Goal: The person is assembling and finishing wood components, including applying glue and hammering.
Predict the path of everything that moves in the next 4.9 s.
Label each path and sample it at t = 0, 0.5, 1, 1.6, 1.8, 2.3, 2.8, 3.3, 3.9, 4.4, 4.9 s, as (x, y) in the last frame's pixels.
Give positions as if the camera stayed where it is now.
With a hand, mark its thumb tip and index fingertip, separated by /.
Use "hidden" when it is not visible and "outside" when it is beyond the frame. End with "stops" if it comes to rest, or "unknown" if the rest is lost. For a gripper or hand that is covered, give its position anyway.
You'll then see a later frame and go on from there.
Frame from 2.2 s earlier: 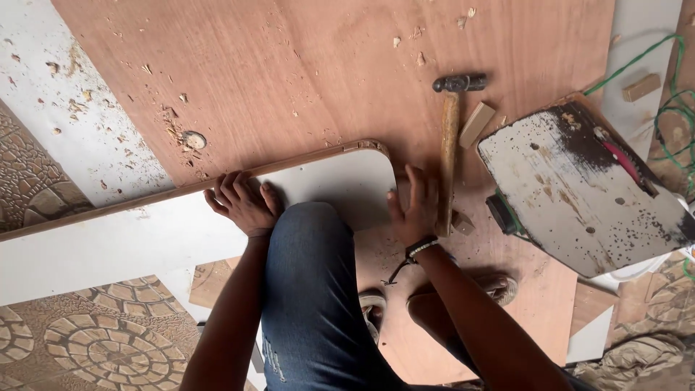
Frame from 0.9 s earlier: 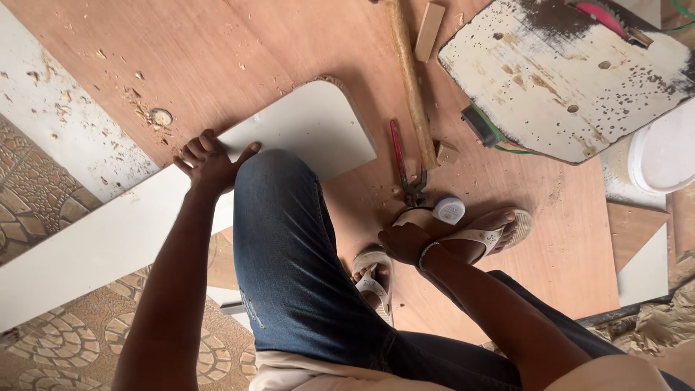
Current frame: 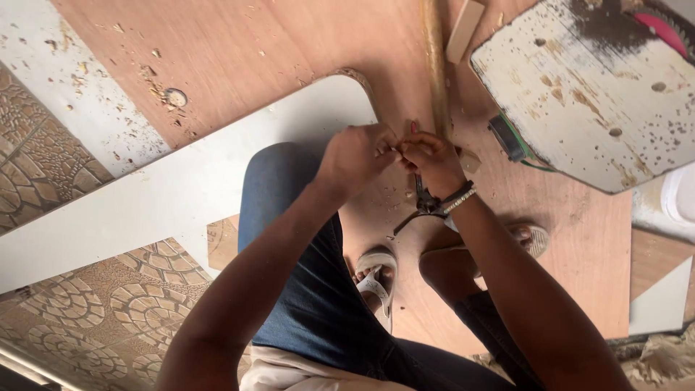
long white laminated board: (163, 204) (156, 176) (151, 145) (142, 151) (143, 160) (141, 163) (154, 160) (149, 161) (149, 173) (149, 178) (152, 179)
wooden-handled hammer: (435, 60) (435, 60) (460, 50) (461, 68) (394, 124) (384, 147) (367, 133) (395, 136) (386, 131) (371, 142) (358, 143)
small metal nail: (395, 149) hidden hidden hidden hidden (354, 94) (346, 92) stops
left hand: (396, 154)/(390, 142) (337, 84)/(341, 78) (341, 86)/(342, 78) (345, 94)/(347, 83) (347, 99)/(350, 87) (346, 100)/(350, 88) (343, 99)/(348, 85) (342, 101)/(344, 82) (345, 110)/(345, 84) stops
right hand: (405, 147)/(401, 145) (444, 115)/(462, 90) (457, 107)/(472, 89) (460, 129)/(460, 123) (423, 174)/(423, 163) (405, 186)/(411, 173) (399, 179)/(404, 168) (412, 183)/(413, 177) (412, 181)/(412, 173) (395, 184)/(396, 178) (388, 186)/(390, 184)

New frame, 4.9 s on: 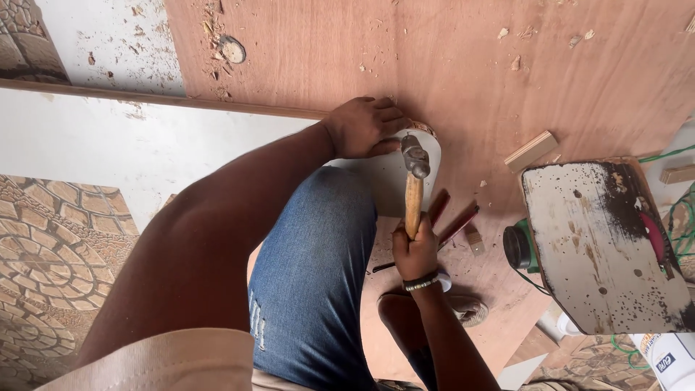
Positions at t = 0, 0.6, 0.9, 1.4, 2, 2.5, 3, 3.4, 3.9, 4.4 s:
wooden-handled hammer: (414, 198) (462, 262) (437, 194) (451, 236) (503, 211) (497, 194) (507, 181) (426, 204) (458, 223) (445, 228)
left hand: (400, 150)/(406, 122) (401, 147)/(407, 119) (402, 146)/(408, 118) (399, 150)/(408, 119) (393, 168)/(411, 117) (391, 170)/(411, 118) (389, 168)/(407, 118) stops
right hand: (404, 231)/(409, 230) (414, 241)/(413, 240) (415, 227)/(417, 222) (436, 240)/(441, 235) (507, 215)/(497, 187) (494, 207)/(491, 177) (495, 200)/(495, 180) (406, 228)/(405, 224) (415, 228)/(411, 224) (412, 224)/(409, 221)

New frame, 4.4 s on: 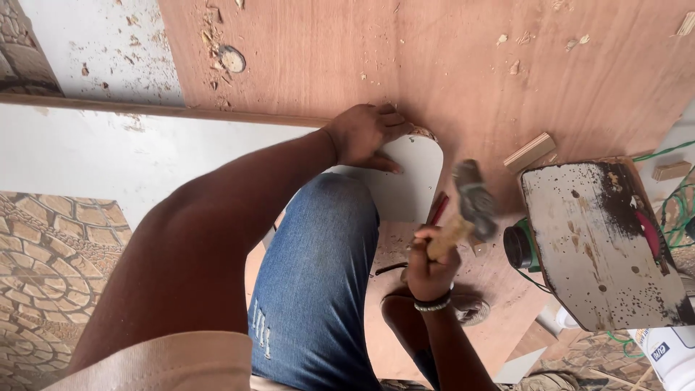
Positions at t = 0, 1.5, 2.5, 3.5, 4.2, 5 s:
long white laminated board: (174, 156) (176, 157) (197, 167) (172, 141) (175, 139) (156, 140)
wooden-handled hammer: (451, 235) (425, 218) (497, 158) stops
red-handled pincers: (437, 215) (437, 215) (473, 239) (440, 152) (470, 38) (315, 27)
left hand: (397, 174)/(409, 124) (399, 180)/(413, 102) (398, 152)/(406, 105) (394, 145)/(400, 106) (387, 137)/(397, 112) (379, 142)/(393, 116)
right hand: (420, 233)/(417, 230) (410, 238)/(409, 231) (413, 244)/(462, 231) (470, 149)/(468, 123) (469, 158)/(485, 121) (428, 155)/(417, 112)

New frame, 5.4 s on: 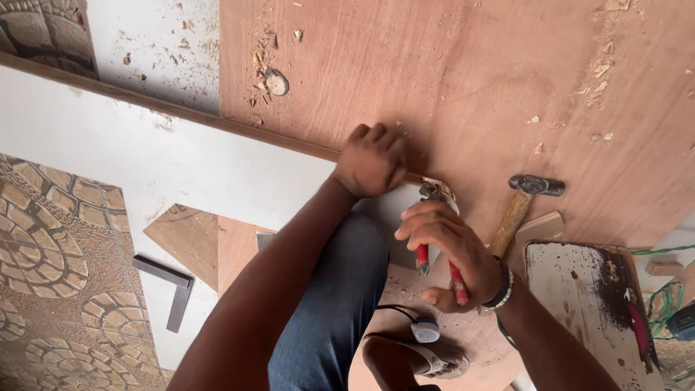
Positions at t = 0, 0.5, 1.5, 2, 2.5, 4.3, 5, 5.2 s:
long white laminated board: (206, 168) (233, 176) (115, 213) (85, 256) (120, 319) (145, 287) (259, 278) (263, 255)
red-handled pincers: (437, 234) (361, 160) hidden hidden hidden (648, 172) stops
left hand: (397, 163)/(389, 149) (375, 148)/(365, 145) (425, 156)/(414, 156) (455, 167)/(440, 161) (490, 196)/(468, 183) (386, 258)/(332, 226) (369, 256)/(314, 230) (368, 257)/(315, 231)
right hand: (426, 295)/(413, 247) (332, 180)/(335, 159) unknown

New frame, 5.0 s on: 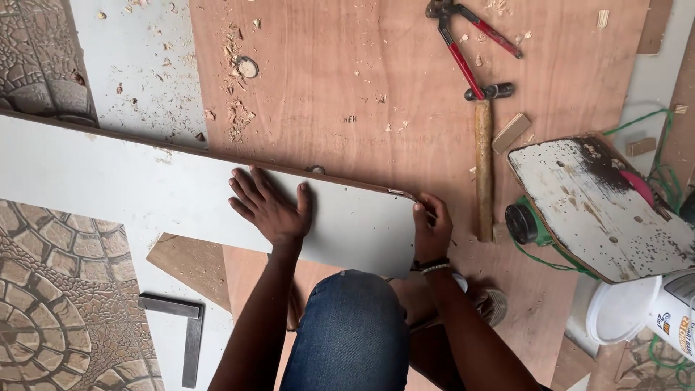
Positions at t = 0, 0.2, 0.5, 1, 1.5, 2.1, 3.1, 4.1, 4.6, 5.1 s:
long white laminated board: (195, 198) (203, 195) (209, 197) (216, 192) (216, 192) (222, 198) (130, 262) (211, 233) (200, 214) (117, 226)
small pale wood block: (397, 193) (395, 195) (397, 185) (431, 124) (387, 161) (384, 158) (456, 198) (468, 226) stops
small brown wood block: hidden hidden hidden (400, 187) (400, 175) (401, 179) (451, 188) (465, 202) stops
left hand: (303, 183)/(248, 167) (303, 185)/(248, 166) (302, 184)/(247, 165) (301, 180)/(249, 162) (302, 180)/(249, 162) (303, 181)/(250, 164) (414, 242)/(390, 186) (372, 237)/(355, 196) (371, 229)/(344, 184) (306, 327)/(284, 317)
right hand: (411, 206)/(421, 194) (399, 197)/(398, 191) (404, 178)/(404, 180) (438, 146)/(434, 127) (396, 182)/(391, 162) (396, 180)/(387, 159) (470, 173)/(466, 162) (531, 295)/(529, 277) (483, 241)/(487, 213) (385, 207)/(395, 175)

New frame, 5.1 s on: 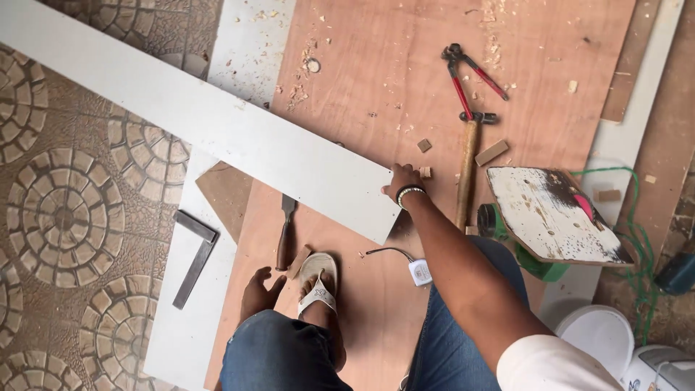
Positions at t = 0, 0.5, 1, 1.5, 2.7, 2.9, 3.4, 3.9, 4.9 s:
long white laminated board: (201, 117) (216, 146) (247, 152) (262, 144) (260, 89) (271, 83) (300, 86) (299, 96) (367, 82)
left hand: (287, 278)/(271, 269) (201, 305)/(165, 287) (347, 239)/(307, 253) (337, 241)/(296, 255) (354, 246)/(310, 251) (355, 246)/(310, 249) (355, 252)/(309, 248) (354, 254)/(309, 249) (369, 255)/(318, 241)
right hand: (383, 190)/(396, 170) (376, 197)/(385, 175) (382, 223)/(393, 198) (359, 229)/(370, 202) (370, 242)/(376, 223) (372, 246)/(379, 225) (373, 246)/(385, 224) (374, 244)/(387, 221) (376, 236)/(399, 228)

